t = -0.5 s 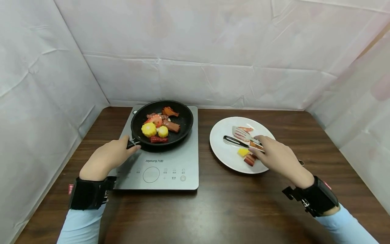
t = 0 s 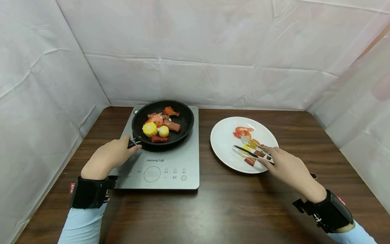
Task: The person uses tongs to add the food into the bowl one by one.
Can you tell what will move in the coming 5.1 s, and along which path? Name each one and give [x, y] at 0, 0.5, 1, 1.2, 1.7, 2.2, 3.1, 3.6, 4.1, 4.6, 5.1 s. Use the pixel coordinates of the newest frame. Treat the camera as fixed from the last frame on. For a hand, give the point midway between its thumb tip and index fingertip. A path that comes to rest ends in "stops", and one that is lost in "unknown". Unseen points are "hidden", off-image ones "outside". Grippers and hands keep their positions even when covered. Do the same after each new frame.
metal tongs: [259, 152] [258, 155] [258, 156] [258, 157] [258, 156] [253, 147] [224, 131] [197, 125] [191, 126] [188, 127] [187, 125]
yellow food cube: [246, 149] [246, 149] [246, 149] [246, 149] [246, 149] [241, 142] [212, 126] [185, 122] [179, 122] [175, 128] [177, 135]
right hand: [260, 154] [260, 159] [260, 159] [260, 160] [260, 160] [256, 151] [226, 135] [200, 129] [192, 128] stops

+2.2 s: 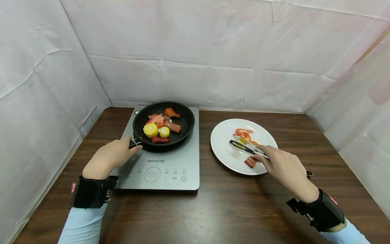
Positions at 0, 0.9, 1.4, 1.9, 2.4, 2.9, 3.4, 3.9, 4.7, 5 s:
metal tongs: [252, 148] [224, 132] [197, 127] [192, 128] [189, 128] [188, 126] [188, 126] [191, 127] [220, 129] [236, 132]
yellow food cube: [241, 144] [212, 127] [186, 124] [179, 123] [176, 129] [178, 135] stops
right hand: [256, 153] [226, 137] [201, 130] [193, 129] [190, 130] [190, 129] [190, 129] [194, 133] [221, 135] [239, 136]

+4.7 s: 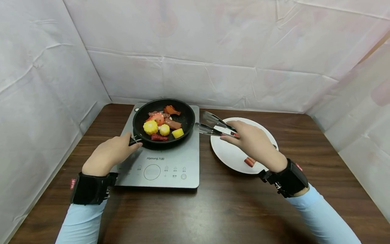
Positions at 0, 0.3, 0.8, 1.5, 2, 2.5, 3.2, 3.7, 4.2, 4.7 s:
metal tongs: [221, 128] [237, 131] [269, 146] [283, 153] [283, 154] [280, 158] [273, 156] [274, 156] [271, 152] [260, 140]
brown meat slab: [260, 153] [260, 153] [260, 153] [260, 153] [260, 153] [255, 160] [249, 152] [248, 151] [245, 148] [235, 134]
right hand: [221, 134] [239, 135] [272, 150] [287, 155] [284, 159] [284, 163] [278, 160] [278, 160] [276, 157] [265, 144]

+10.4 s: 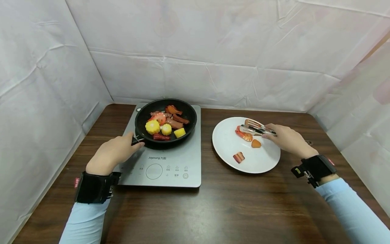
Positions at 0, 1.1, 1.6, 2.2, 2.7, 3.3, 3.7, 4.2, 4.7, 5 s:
metal tongs: [264, 129] [266, 129] [266, 127] [264, 126] [259, 123] [243, 116] [227, 110] [208, 106] [198, 111] [197, 112]
pink shrimp: [245, 129] [250, 124] [251, 123] [248, 120] [243, 117] [227, 110] [210, 104] [190, 101] [183, 109] [184, 116]
right hand: [264, 131] [268, 131] [268, 130] [266, 129] [260, 125] [245, 120] [228, 113] [208, 108] [200, 114] [199, 113]

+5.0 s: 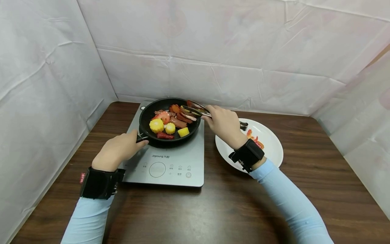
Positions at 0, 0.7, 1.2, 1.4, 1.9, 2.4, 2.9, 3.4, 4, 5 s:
metal tongs: [201, 112] [199, 115] [200, 119] [203, 121] [227, 132] [245, 144] [256, 157] [260, 162] [260, 163] [237, 134]
striped pork belly piece: [241, 159] [241, 159] [241, 159] [241, 159] [241, 159] [241, 159] [241, 159] [246, 157] [246, 156] [223, 126]
right hand: [203, 113] [202, 117] [203, 121] [206, 124] [229, 135] [247, 147] [259, 162] [263, 171] [264, 171] [240, 140]

